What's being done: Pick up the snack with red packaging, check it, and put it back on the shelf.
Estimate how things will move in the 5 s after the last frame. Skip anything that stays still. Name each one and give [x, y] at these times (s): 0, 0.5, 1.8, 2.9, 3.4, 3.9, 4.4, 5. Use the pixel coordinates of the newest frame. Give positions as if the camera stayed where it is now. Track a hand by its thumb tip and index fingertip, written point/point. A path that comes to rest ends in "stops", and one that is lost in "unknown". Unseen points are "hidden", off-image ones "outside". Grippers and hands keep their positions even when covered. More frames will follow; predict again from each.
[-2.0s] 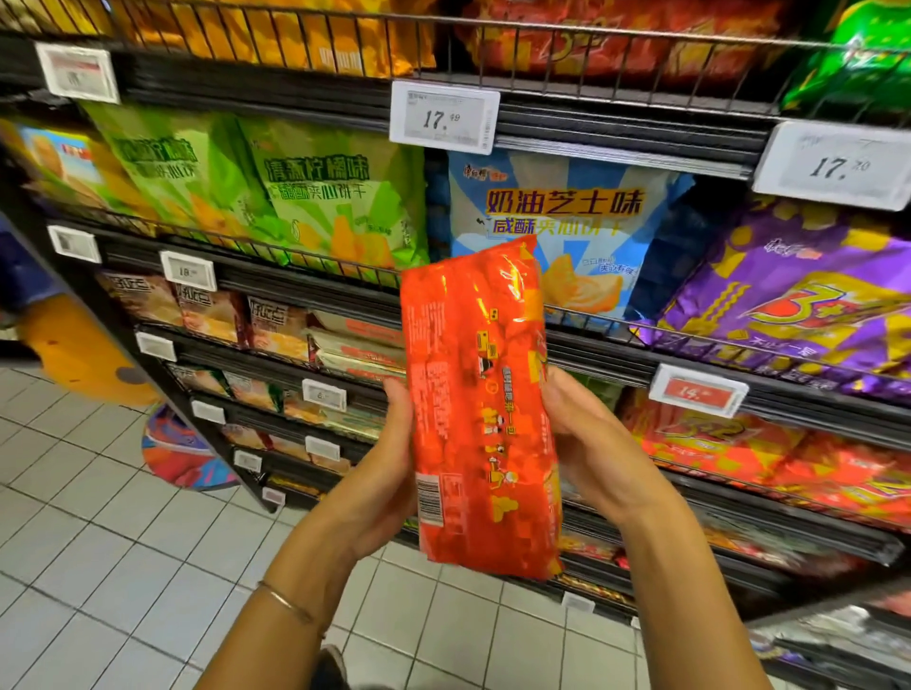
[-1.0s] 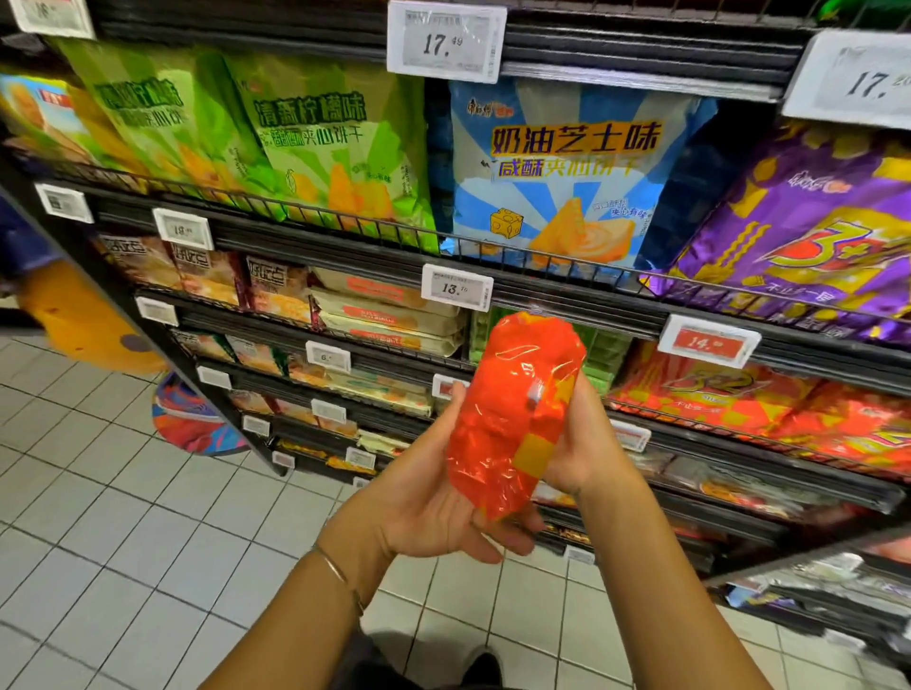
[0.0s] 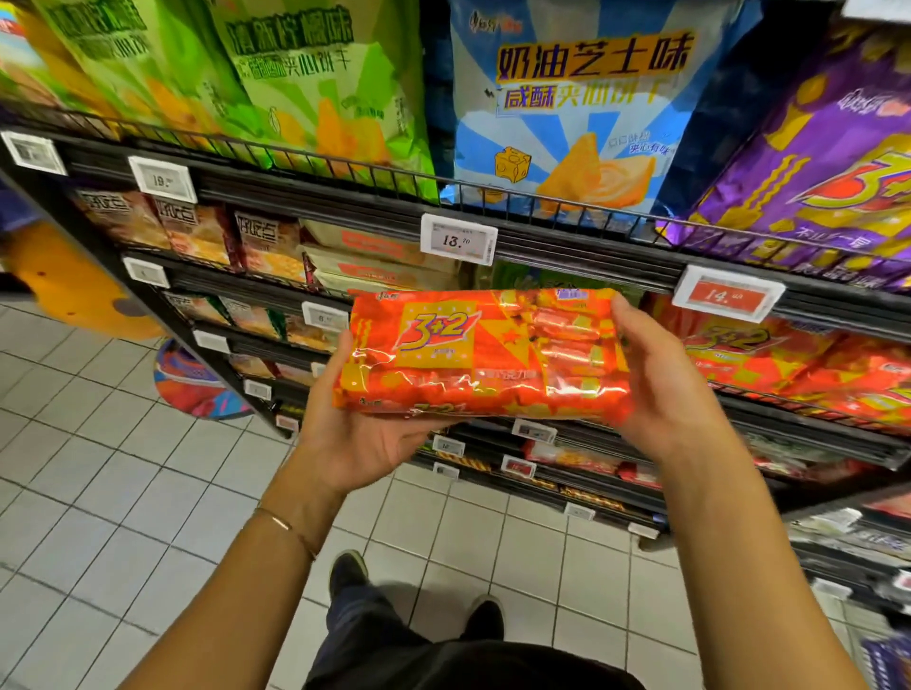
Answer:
red 3+2 biscuit pack: [484, 354] [480, 370] [438, 458] [297, 436] [291, 448] [306, 405] [316, 343] [260, 389]
left hand: [373, 327]/[449, 349] [365, 362]/[434, 377] [422, 456]/[417, 419] unknown
right hand: [605, 302]/[576, 311] [611, 291]/[564, 316] [475, 454]/[464, 444] [329, 466]/[361, 410] [342, 457]/[394, 403] [228, 509]/[306, 398] [396, 443]/[436, 391] [394, 439]/[344, 448]

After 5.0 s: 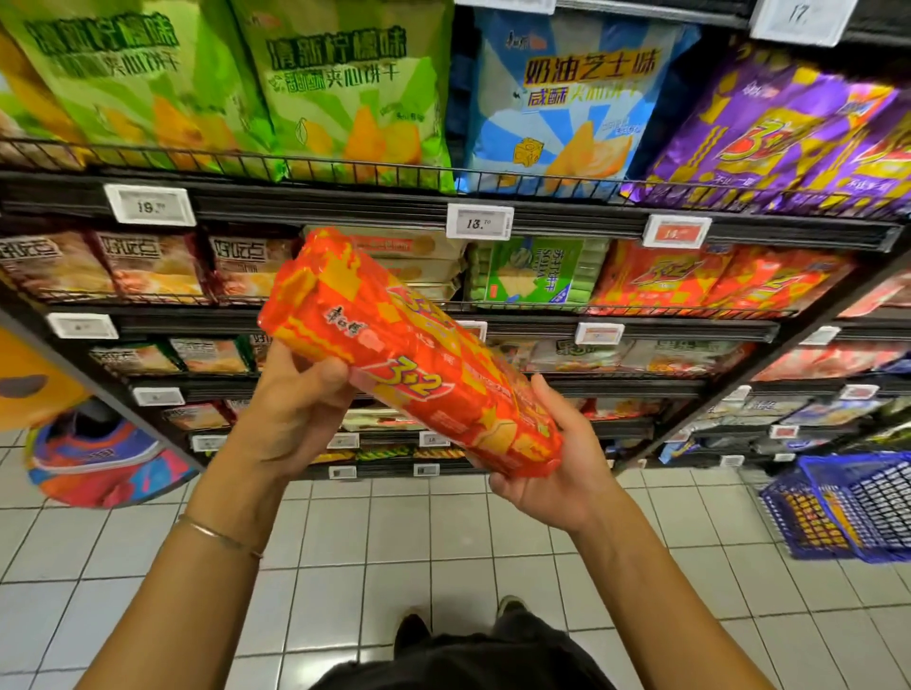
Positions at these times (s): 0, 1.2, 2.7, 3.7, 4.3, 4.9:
red 3+2 biscuit pack: [416, 356] [392, 329] [458, 345] [466, 376] [459, 373] [469, 385]
left hand: [354, 371]/[353, 306] [292, 304]/[332, 300] [343, 382]/[329, 301] [374, 393]/[429, 451] [351, 370]/[364, 356] [479, 443]/[443, 331]
right hand: [522, 375]/[469, 401] [538, 344]/[470, 358] [544, 407]/[548, 344] [567, 292]/[545, 298] [565, 334]/[526, 342] [518, 411]/[498, 394]

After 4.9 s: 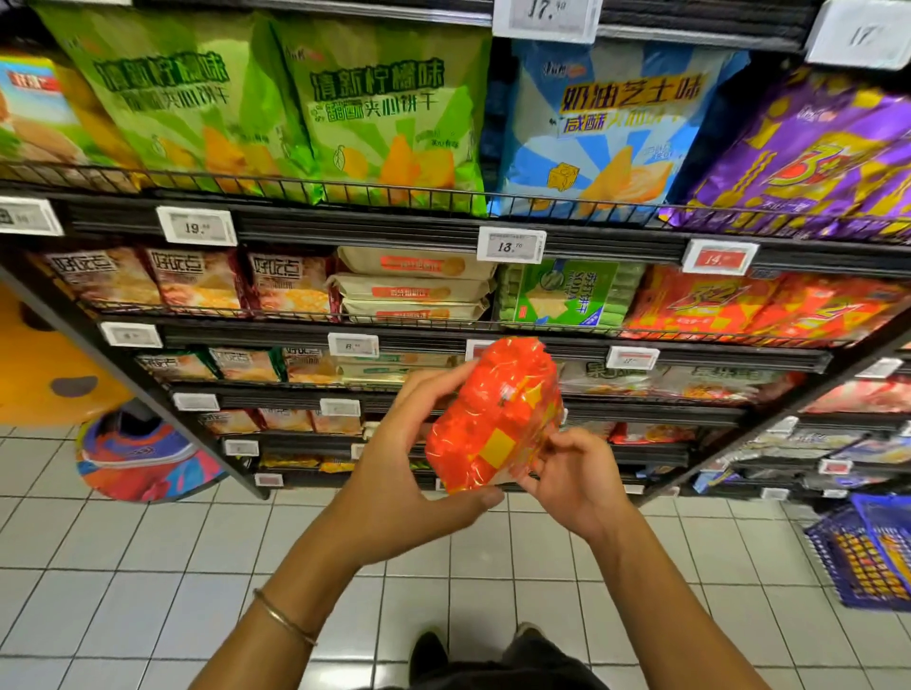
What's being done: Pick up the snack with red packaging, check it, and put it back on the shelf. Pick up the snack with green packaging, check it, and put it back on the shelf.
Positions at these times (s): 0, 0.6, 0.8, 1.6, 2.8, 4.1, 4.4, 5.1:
red 3+2 biscuit pack: [495, 414] [453, 422] [444, 425] [458, 409] [608, 130] outside outside outside
left hand: [503, 481]/[471, 362] [406, 438]/[386, 386] [384, 425]/[372, 391] [385, 442]/[445, 490] [545, 58]/[500, 33] outside outside outside
right hand: [544, 440]/[525, 420] [536, 436]/[553, 398] [534, 425]/[557, 397] [566, 332]/[546, 347] [813, 85]/[782, 82] outside outside outside

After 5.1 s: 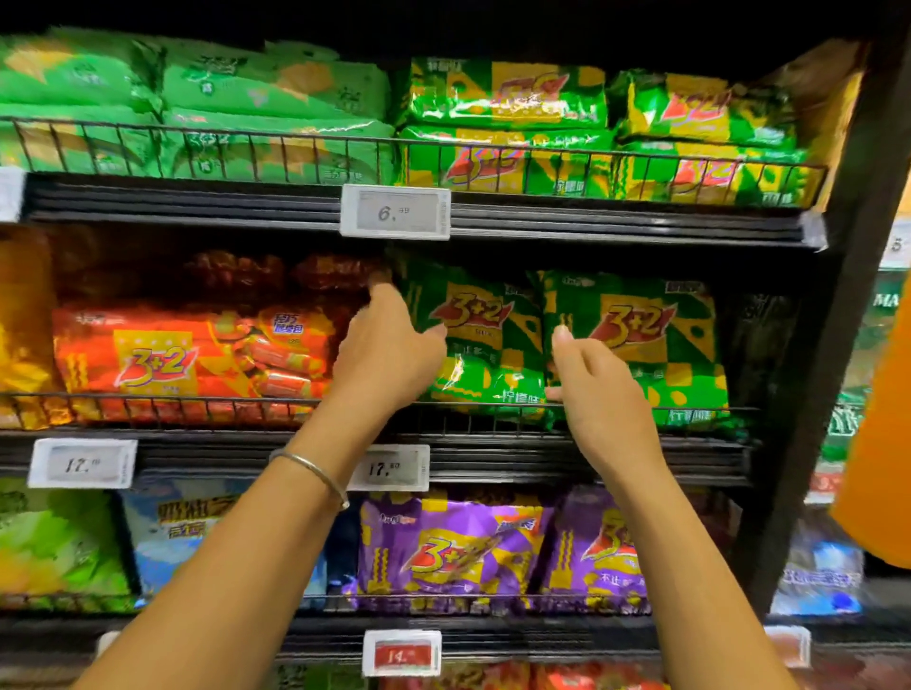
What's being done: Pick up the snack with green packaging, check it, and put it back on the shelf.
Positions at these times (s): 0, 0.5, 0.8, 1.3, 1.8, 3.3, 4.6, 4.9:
green 3+2 biscuit pack: [473, 339] [450, 325] [437, 417] outside outside outside outside outside
left hand: [441, 322]/[401, 312] [380, 297]/[346, 268] [338, 431]/[300, 382] outside outside outside outside outside
right hand: [560, 328]/[546, 362] [596, 341]/[565, 343] [536, 409]/[504, 403] outside outside outside outside outside

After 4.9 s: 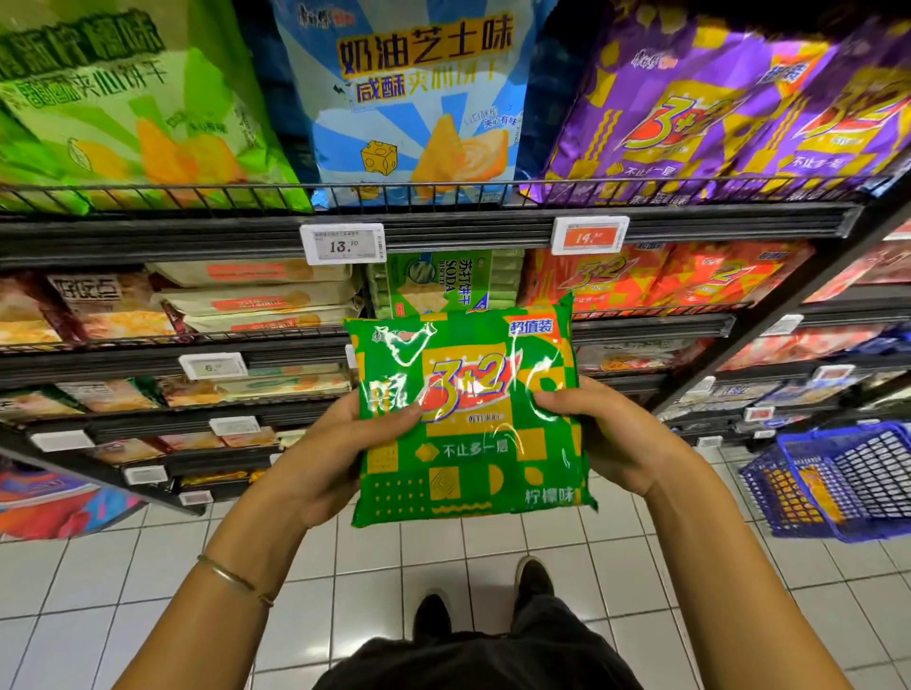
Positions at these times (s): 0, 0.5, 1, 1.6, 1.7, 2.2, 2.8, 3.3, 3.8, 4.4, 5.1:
green 3+2 biscuit pack: [468, 413] [469, 420] [483, 373] [473, 379] [492, 381] [486, 382] [444, 391] [447, 408] [439, 388] [443, 430] [439, 417]
left hand: [419, 419]/[426, 393] [428, 445]/[425, 396] [464, 391]/[475, 368] [438, 381]/[445, 348] [474, 398]/[456, 345] [431, 388]/[436, 376] [402, 402]/[377, 355] [388, 403]/[378, 356] [439, 401]/[491, 420] [352, 316]/[432, 358] [377, 407]/[425, 403]
right hand: [533, 402]/[509, 386] [536, 427]/[518, 389] [518, 367]/[476, 366] [507, 343]/[472, 340] [527, 335]/[464, 340] [550, 346]/[494, 352] [505, 376]/[477, 375] [520, 411]/[488, 401] [473, 358]/[441, 385] [488, 386]/[476, 387] [534, 366]/[512, 368]

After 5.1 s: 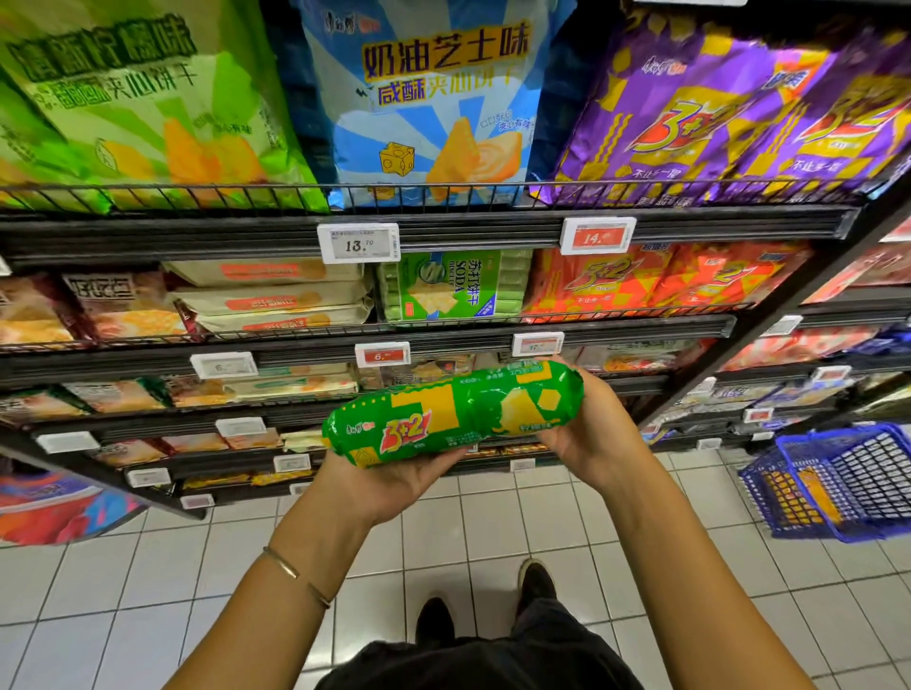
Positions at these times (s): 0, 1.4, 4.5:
green 3+2 biscuit pack: [453, 413] [453, 377] hidden
left hand: [392, 402]/[438, 399] [415, 378]/[415, 360] unknown
right hand: [545, 362]/[523, 365] [536, 353]/[516, 319] unknown

